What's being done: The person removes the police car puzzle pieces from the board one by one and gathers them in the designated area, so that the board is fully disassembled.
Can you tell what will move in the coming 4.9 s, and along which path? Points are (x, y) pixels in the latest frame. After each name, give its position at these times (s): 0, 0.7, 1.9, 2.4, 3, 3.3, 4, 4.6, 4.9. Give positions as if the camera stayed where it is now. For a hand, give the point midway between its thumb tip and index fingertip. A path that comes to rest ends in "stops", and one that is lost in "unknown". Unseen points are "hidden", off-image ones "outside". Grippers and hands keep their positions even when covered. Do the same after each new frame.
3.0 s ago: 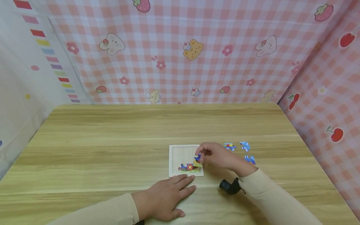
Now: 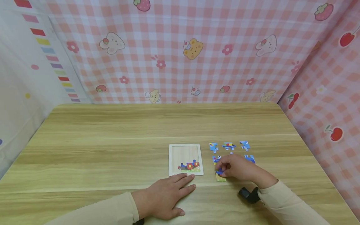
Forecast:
right hand: (215, 171) (216, 172) (199, 157) (189, 160) (183, 163) (183, 165) (183, 164) (184, 161) (188, 157)

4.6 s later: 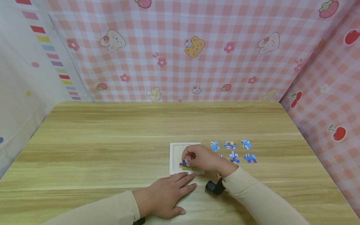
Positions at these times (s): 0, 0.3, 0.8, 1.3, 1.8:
red and blue edge puzzle piece with side tabs: (187, 164) (191, 161) (201, 158) (213, 156) (224, 158)
right hand: (184, 160) (189, 156) (198, 153) (209, 151) (220, 153)

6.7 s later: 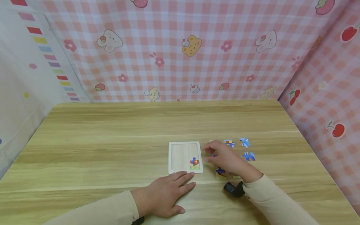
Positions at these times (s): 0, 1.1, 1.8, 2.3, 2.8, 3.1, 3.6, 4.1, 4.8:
red, blue and green corner puzzle piece: (195, 164) (194, 163) (194, 163) (196, 162) (212, 155) (221, 152) (234, 156) (243, 161) (252, 169)
right hand: (202, 153) (193, 160) (194, 159) (196, 156) (210, 149) (220, 147) (231, 150) (239, 156) (249, 163)

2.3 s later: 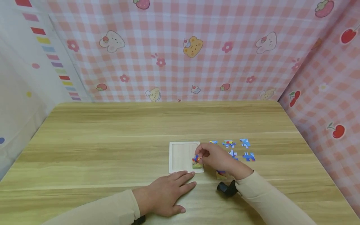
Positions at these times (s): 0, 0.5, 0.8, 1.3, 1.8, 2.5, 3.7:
red, blue and green corner puzzle piece: (197, 162) (213, 155) (222, 152) (234, 156) (243, 162) (252, 169) (253, 171)
right hand: (196, 156) (210, 149) (220, 147) (231, 150) (239, 156) (249, 163) (249, 166)

